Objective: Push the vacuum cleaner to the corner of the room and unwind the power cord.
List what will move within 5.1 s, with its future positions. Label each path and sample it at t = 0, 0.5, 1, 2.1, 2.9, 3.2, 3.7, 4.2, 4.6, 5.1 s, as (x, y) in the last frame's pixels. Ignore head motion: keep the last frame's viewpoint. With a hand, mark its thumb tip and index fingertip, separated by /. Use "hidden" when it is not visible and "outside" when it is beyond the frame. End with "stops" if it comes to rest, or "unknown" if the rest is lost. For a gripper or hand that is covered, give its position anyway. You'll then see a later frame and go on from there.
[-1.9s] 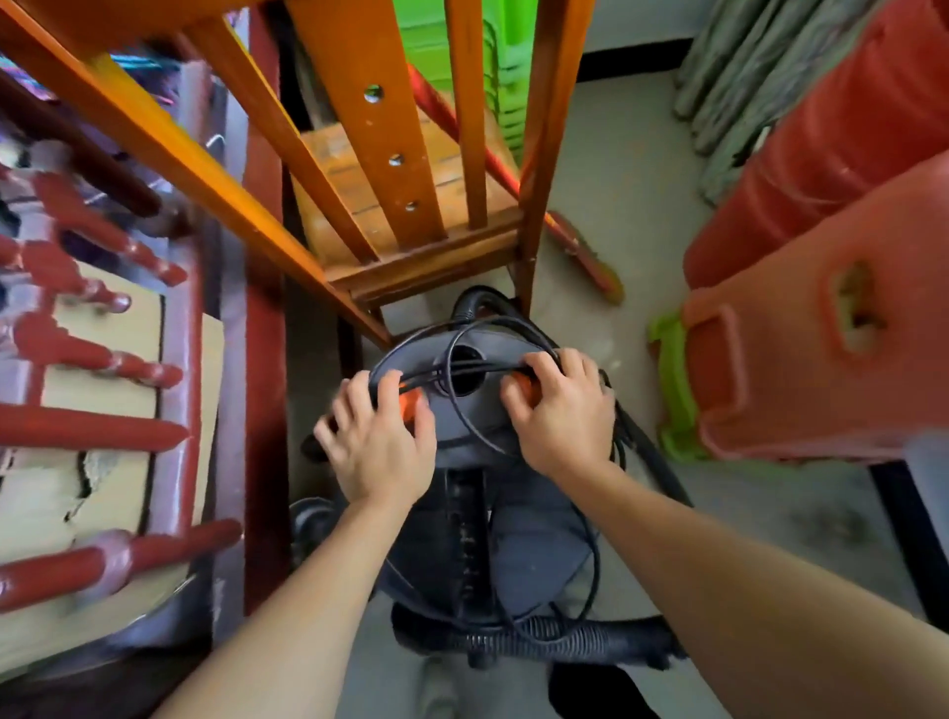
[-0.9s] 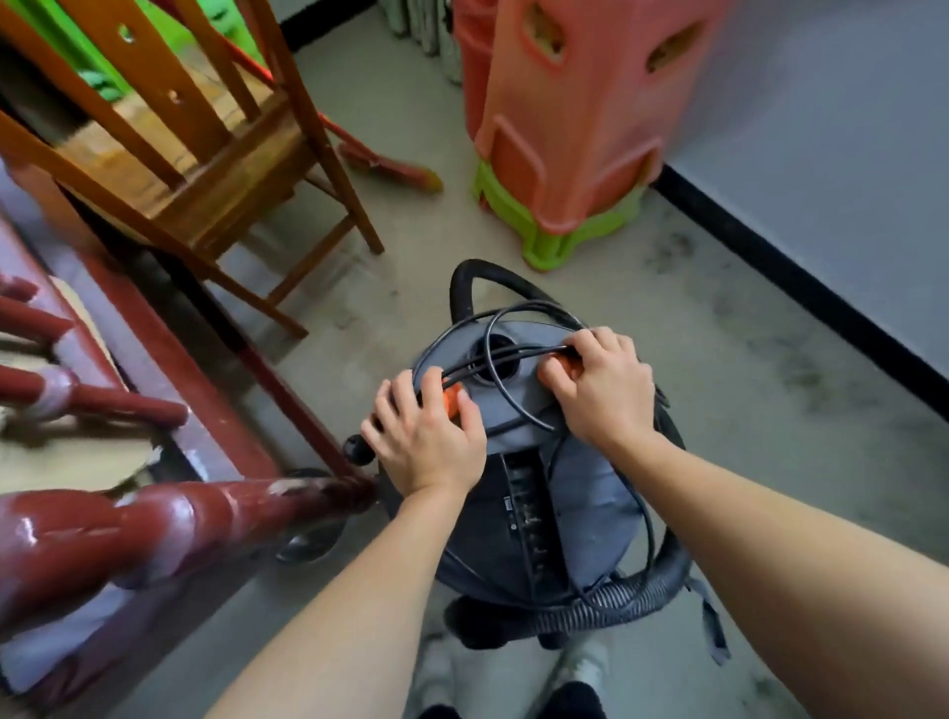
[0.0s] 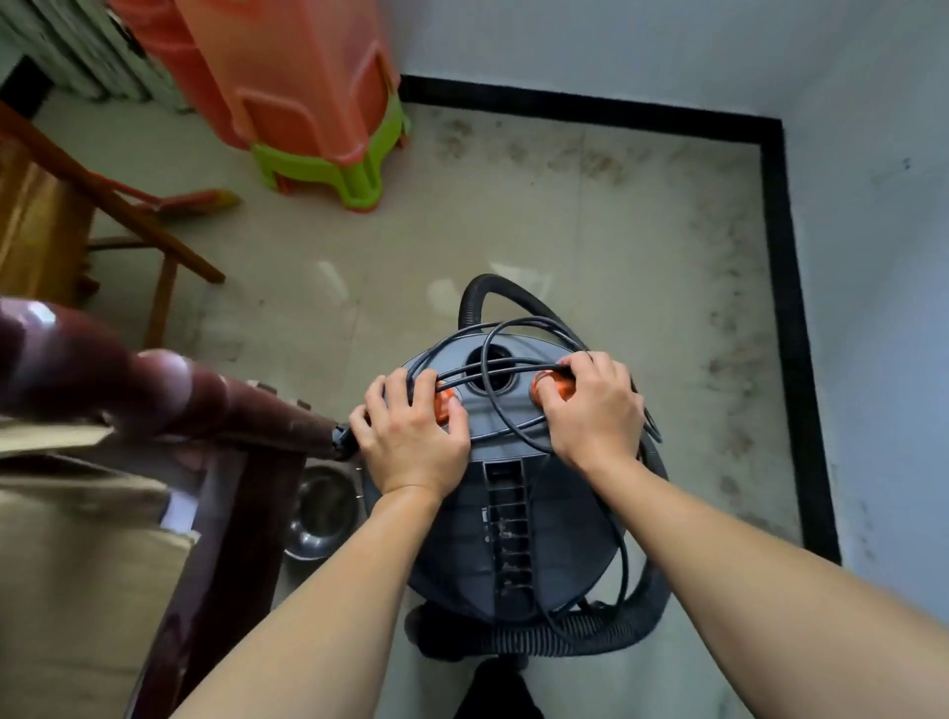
grey canister vacuum cleaner: (501, 486) (500, 643) outside outside stops
black power cord with plug: (501, 366) (519, 573) outside hidden hidden hidden outside (860, 432) outside outside
black ribbed vacuum hose with handle: (641, 608) outside outside (577, 542) stops
left hand: (448, 402)/(429, 386) (459, 616)/(439, 582) outside unknown
right hand: (549, 374)/(558, 368) (580, 595)/(590, 578) outside unknown

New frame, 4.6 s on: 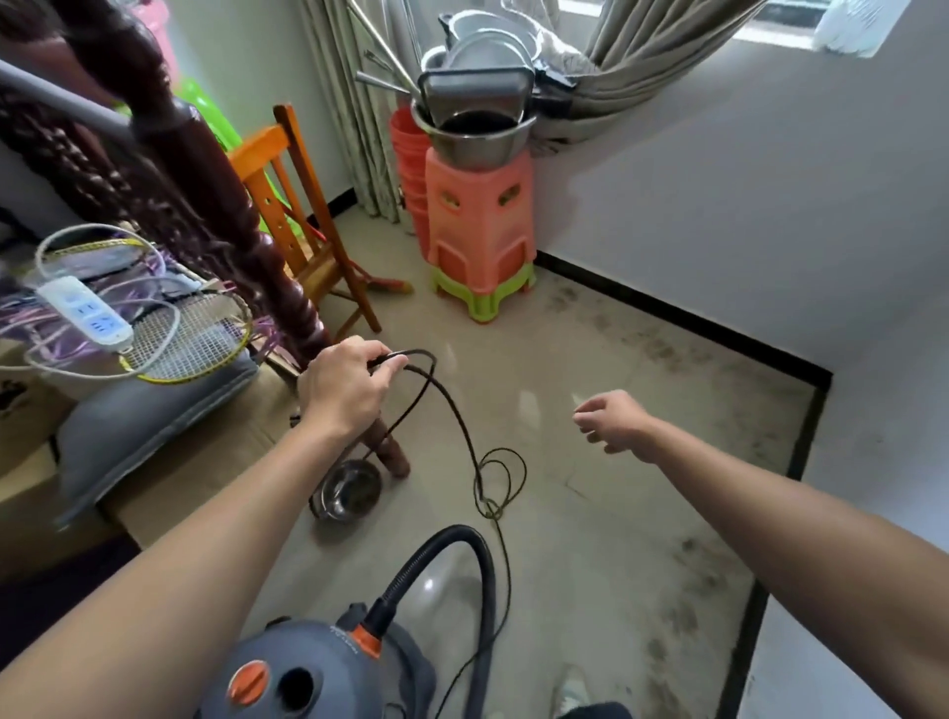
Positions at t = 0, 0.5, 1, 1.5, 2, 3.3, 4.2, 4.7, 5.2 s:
black power cord with plug: (486, 482) (577, 388) (709, 320) (747, 253) (787, 269) (776, 390) (784, 386) (782, 383) (771, 384)
left hand: (403, 346)/(392, 350) (566, 239)/(538, 283) (661, 201)/(653, 205) (728, 150)/(726, 143) (754, 215)/(757, 215) (764, 372)/(765, 373) (758, 367)/(763, 371) (765, 365)/(769, 369) (748, 371)/(749, 367)
right hand: (576, 419)/(572, 422) (615, 351)/(620, 325) (712, 239)/(710, 246) (752, 211)/(752, 211) (832, 243)/(830, 233) (845, 434)/(843, 432) (853, 433)/(851, 425) (855, 437)/(852, 426) (864, 442)/(859, 431)

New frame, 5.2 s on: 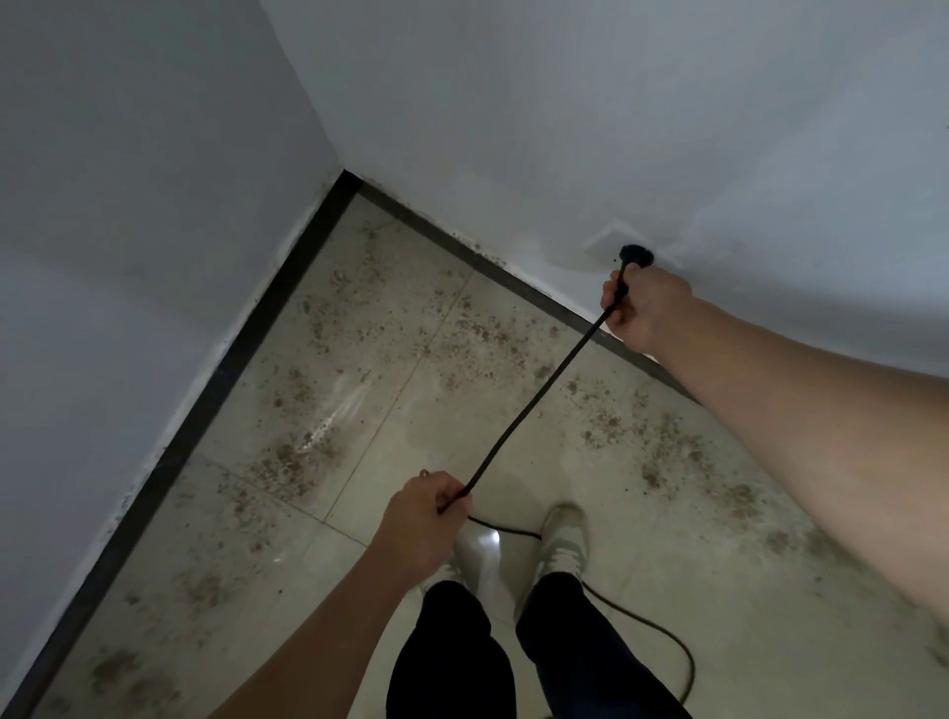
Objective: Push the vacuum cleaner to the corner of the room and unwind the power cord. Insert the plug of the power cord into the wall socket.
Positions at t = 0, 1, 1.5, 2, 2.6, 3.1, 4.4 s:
black power cord with plug: (501, 442) outside stops
black ribbed vacuum hose with handle: hidden (827, 686) (827, 686) (827, 686) (827, 686) (827, 686) outside
left hand: (468, 496)/(470, 512) outside/(784, 689) outside unknown
right hand: (627, 272)/(611, 277) outside outside outside outside outside outside

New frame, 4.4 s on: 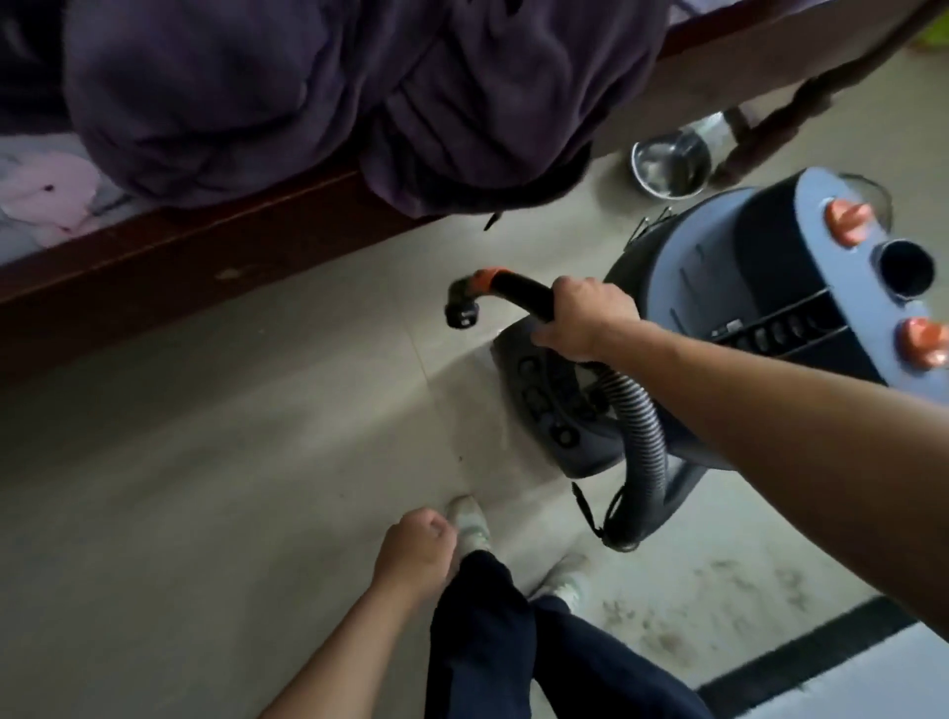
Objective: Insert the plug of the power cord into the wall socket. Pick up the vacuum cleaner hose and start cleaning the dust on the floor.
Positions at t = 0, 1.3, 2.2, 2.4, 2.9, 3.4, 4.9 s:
black ribbed vacuum hose with handle: (630, 408) (935, 551) outside (937, 508) (909, 498) (908, 515) outside
left hand: (445, 530)/(450, 540) (945, 358)/(909, 328) (851, 226)/(829, 208) (844, 225)/(817, 217) (828, 213)/(819, 216) (837, 219)/(826, 216) outside
right hand: (537, 327)/(557, 305) outside outside outside (945, 375)/(905, 398) (943, 383)/(929, 417) unknown

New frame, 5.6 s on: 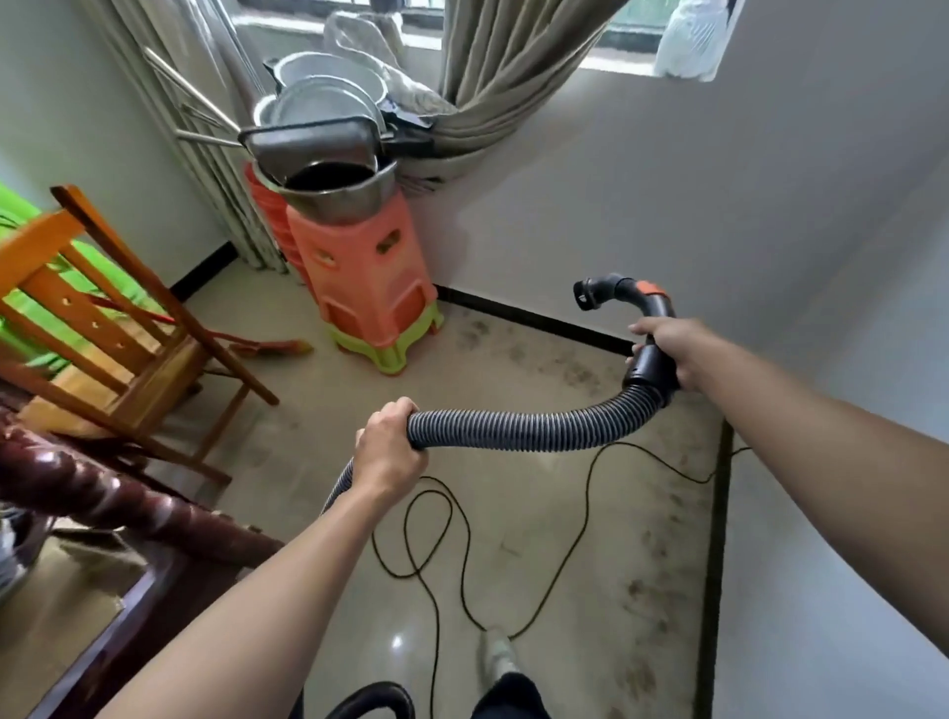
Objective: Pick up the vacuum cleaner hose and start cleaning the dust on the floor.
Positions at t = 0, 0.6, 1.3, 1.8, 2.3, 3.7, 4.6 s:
black ribbed vacuum hose with handle: (586, 427) (531, 271) (503, 330) (495, 359) (476, 356) (486, 358) (508, 375)
left hand: (412, 443)/(419, 426) (451, 330)/(448, 318) (482, 364)/(479, 360) (471, 384)/(469, 380) (453, 374)/(452, 369) (461, 393)/(457, 385) (446, 391)/(447, 385)
right hand: (625, 331)/(633, 338) (544, 215)/(548, 215) (491, 287)/(495, 292) (487, 321)/(490, 324) (470, 322)/(475, 324) (467, 325)/(474, 319) (510, 342)/(513, 344)

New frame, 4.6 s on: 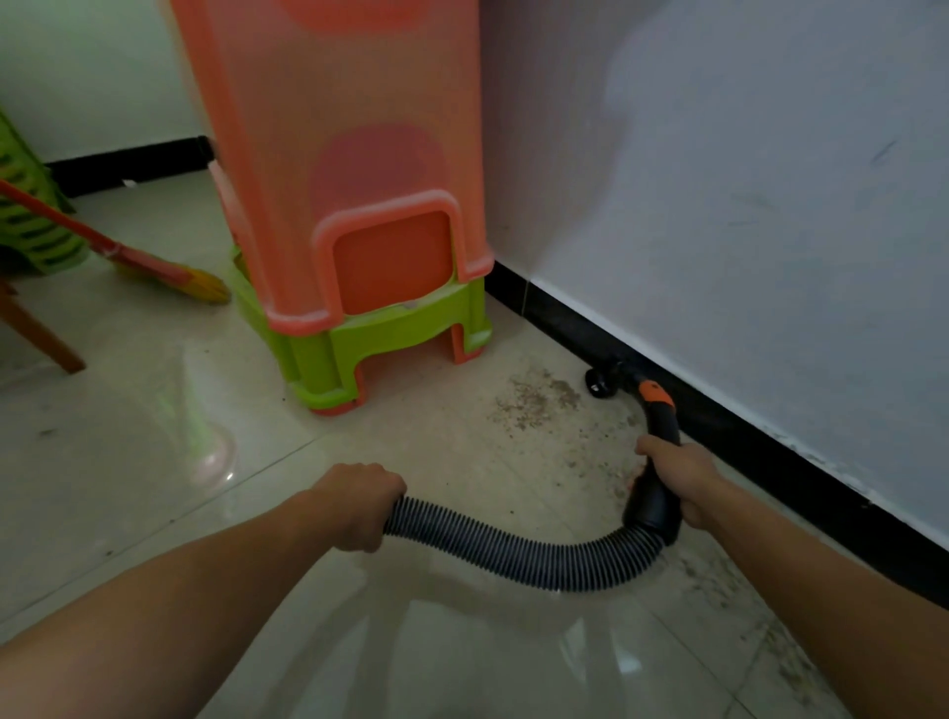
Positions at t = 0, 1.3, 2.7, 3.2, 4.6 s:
black ribbed vacuum hose with handle: (593, 563) (502, 529) (555, 630) (551, 552) (632, 628)
left hand: (379, 524)/(394, 505) (308, 562)/(325, 531) (325, 601)/(347, 562) (347, 567)/(361, 529) (424, 575)/(443, 546)
right hand: (635, 456)/(643, 463) (524, 407)/(538, 413) (524, 476)/(536, 468) (573, 434)/(586, 433) (635, 482)/(655, 476)

